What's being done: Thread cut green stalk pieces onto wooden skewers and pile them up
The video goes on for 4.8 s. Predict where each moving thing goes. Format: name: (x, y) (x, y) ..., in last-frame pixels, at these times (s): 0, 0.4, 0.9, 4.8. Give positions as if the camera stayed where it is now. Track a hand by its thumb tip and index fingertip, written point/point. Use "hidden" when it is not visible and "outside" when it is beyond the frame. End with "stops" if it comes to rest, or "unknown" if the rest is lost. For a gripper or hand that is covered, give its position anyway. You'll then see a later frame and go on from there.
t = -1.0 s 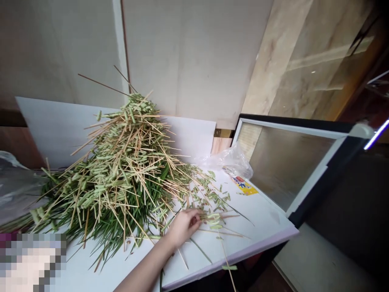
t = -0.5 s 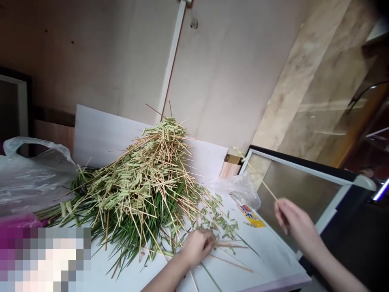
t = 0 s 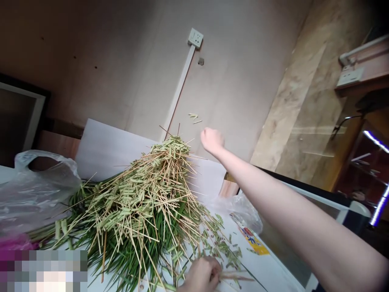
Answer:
right hand: (204, 132)/(204, 136) (189, 137)/(197, 142) (240, 206)/(246, 209) (209, 196)/(211, 198)

